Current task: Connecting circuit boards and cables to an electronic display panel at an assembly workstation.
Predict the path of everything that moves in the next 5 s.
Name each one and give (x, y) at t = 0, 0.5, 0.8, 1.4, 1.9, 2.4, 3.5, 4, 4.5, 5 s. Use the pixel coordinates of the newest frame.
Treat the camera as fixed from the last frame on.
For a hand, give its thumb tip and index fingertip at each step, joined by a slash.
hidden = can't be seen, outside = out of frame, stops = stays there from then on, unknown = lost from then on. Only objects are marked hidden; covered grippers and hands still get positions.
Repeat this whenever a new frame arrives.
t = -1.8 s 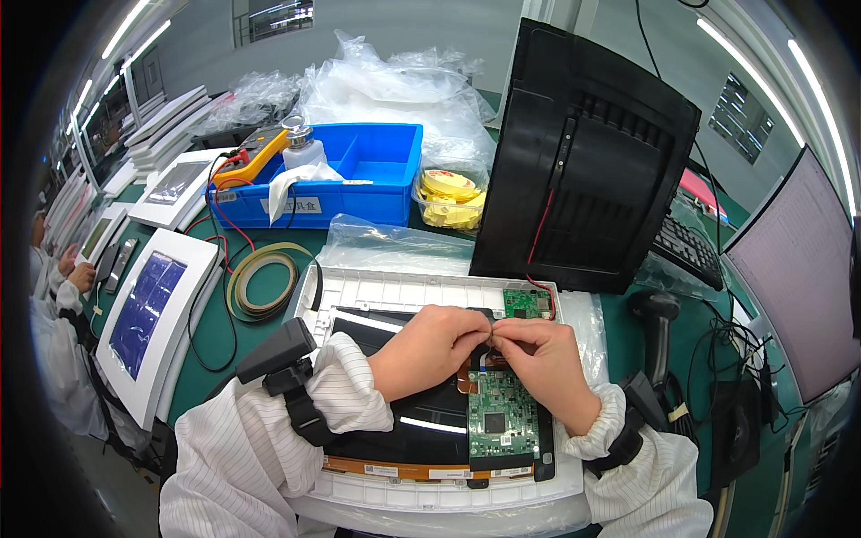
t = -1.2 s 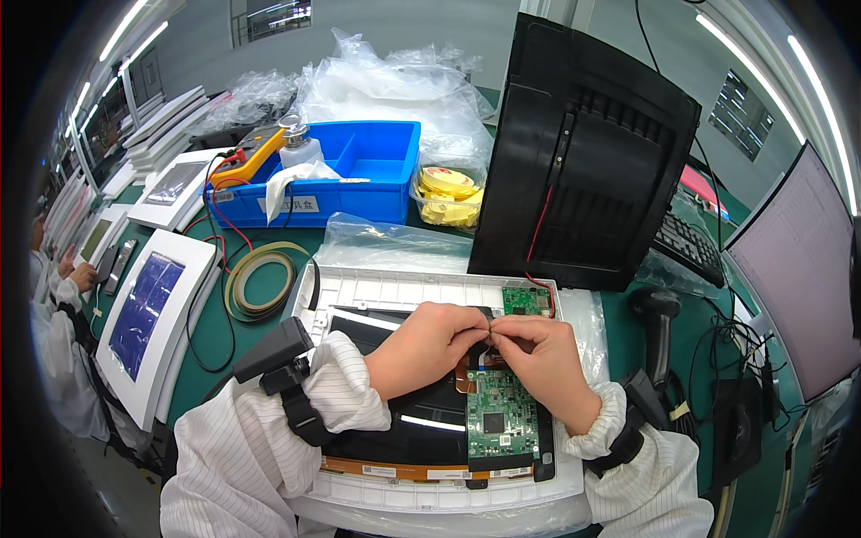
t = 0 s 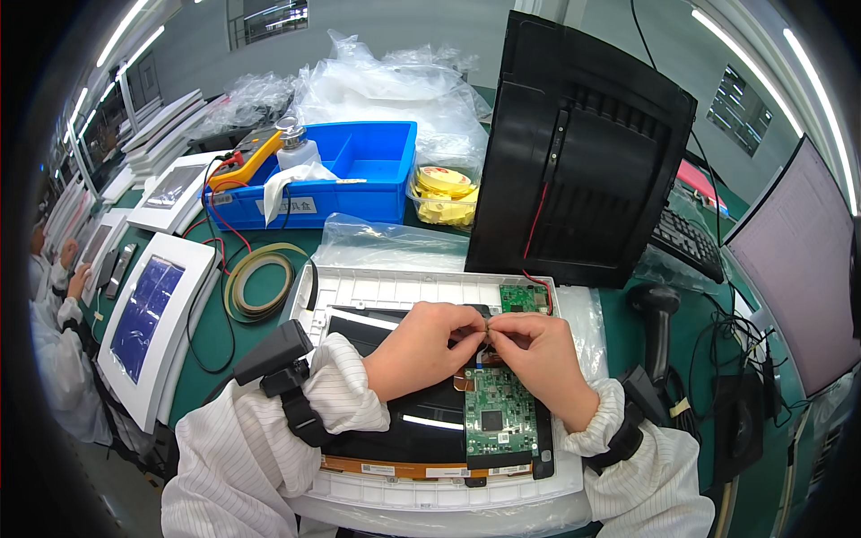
left hand: (479, 338)/(480, 329) (475, 337)/(475, 329) (456, 296)/(454, 289) (440, 186)/(439, 190) (488, 323)/(463, 321) (484, 315)/(471, 323) (468, 329)/(456, 322) (460, 318)/(462, 308) (452, 347)/(473, 322) (447, 353)/(466, 325)

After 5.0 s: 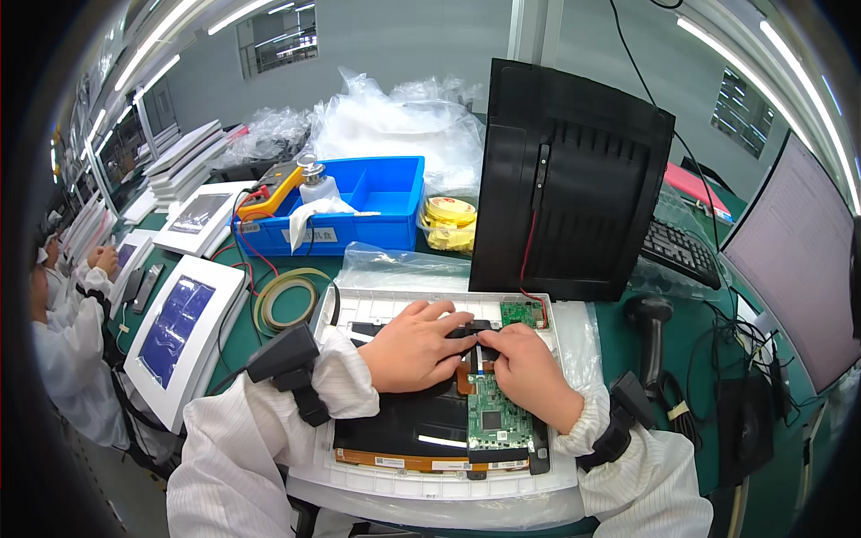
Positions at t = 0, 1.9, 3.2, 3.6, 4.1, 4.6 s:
small black tape piece: hidden hidden hidden (506, 378) (494, 399) (494, 409)
left hand: (453, 363)/(470, 339) (273, 332)/(274, 316) (375, 335)/(378, 332) (491, 385)/(482, 385) (484, 406)/(483, 402) (488, 413)/(482, 413)
right hand: (498, 353)/(484, 334) (508, 358)/(486, 338) (504, 349)/(489, 331) (514, 382)/(502, 383) (500, 405)/(499, 398) (500, 414)/(501, 407)

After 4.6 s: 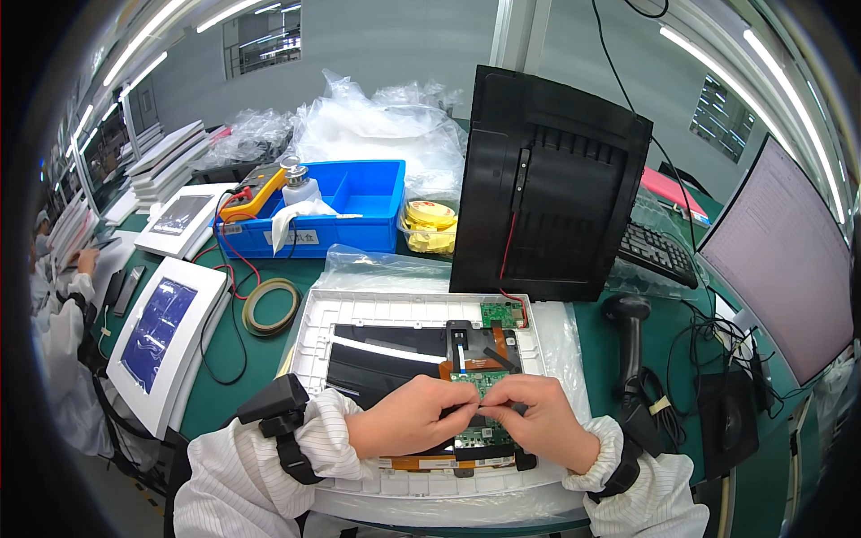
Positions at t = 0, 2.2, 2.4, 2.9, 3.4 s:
left hand: (473, 410)/(467, 411) (465, 396)/(458, 393) (465, 398)/(457, 394) (462, 406)/(468, 396) (465, 409)/(470, 396)
right hand: (485, 411)/(486, 404) (479, 406)/(468, 402) (479, 406)/(467, 404) (481, 406)/(473, 401) (479, 409)/(474, 403)

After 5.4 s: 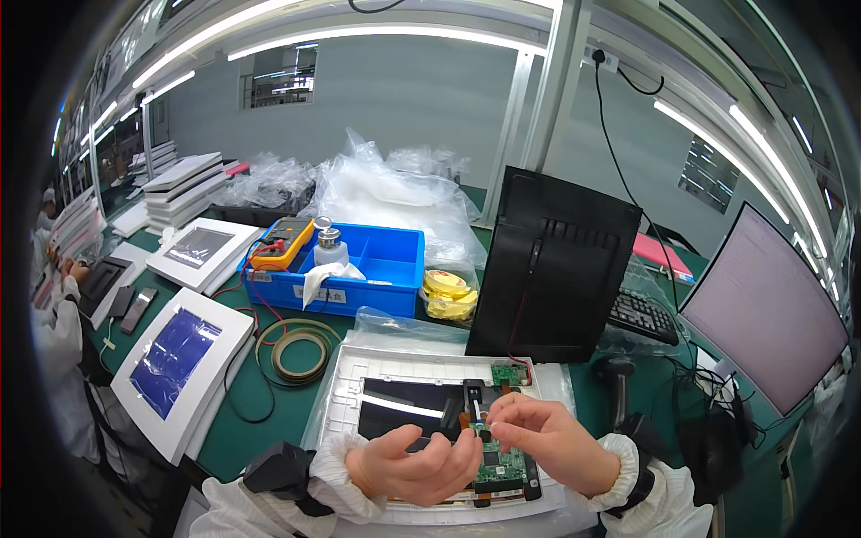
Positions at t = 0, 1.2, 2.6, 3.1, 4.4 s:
small black tape piece: (487, 426) (500, 442) (477, 425) stops
left hand: (458, 457)/(466, 448) (491, 447)/(489, 442) (458, 438)/(466, 432) (462, 439)/(470, 432) (470, 441)/(472, 428)
right hand: (495, 428)/(489, 432) (509, 448)/(510, 437) (482, 424)/(487, 421) (481, 425)/(487, 422) (501, 439)/(486, 428)

